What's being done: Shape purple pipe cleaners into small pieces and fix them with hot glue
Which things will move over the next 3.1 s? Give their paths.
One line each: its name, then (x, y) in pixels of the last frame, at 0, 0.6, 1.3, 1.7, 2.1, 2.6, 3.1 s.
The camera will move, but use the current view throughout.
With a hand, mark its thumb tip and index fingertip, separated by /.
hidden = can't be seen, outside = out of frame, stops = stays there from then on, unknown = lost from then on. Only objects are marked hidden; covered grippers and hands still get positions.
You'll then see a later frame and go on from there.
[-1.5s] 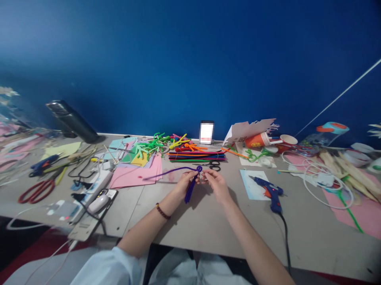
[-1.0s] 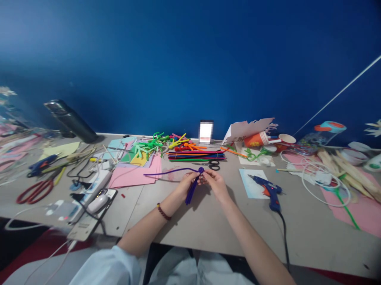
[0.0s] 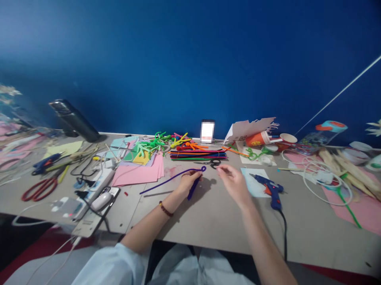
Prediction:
blue hot glue gun: (271, 188) (271, 188) (274, 187) (274, 185) (275, 183) (244, 186) (223, 189)
right hand: (220, 170)/(219, 170) (268, 195)/(276, 202) (268, 197)/(269, 194) (267, 195)/(267, 187) (264, 192)/(265, 185) (237, 190)/(234, 190) (218, 193)/(214, 195)

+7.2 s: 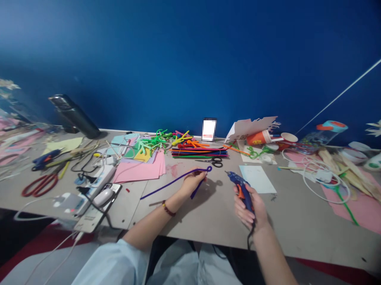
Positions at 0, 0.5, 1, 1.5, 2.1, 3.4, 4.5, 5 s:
blue hot glue gun: (240, 186) (233, 190) (223, 192) (222, 192) stops
right hand: (244, 186)/(236, 191) (227, 194)/(224, 197) (217, 195)/(220, 195) (217, 195)/(219, 194) (217, 195)/(219, 197) (217, 195)/(219, 199) (216, 196)/(219, 191) (216, 196)/(218, 191)

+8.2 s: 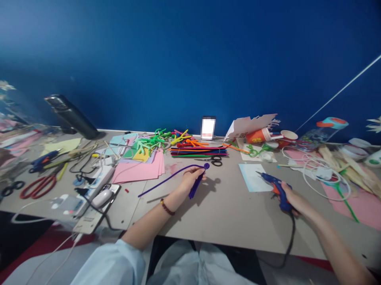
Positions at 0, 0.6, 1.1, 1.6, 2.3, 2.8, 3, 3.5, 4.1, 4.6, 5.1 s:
right hand: (283, 177)/(279, 189) (275, 181)/(277, 192) (202, 172)/(201, 179) (205, 172)/(205, 174) (207, 171)/(207, 171) stops

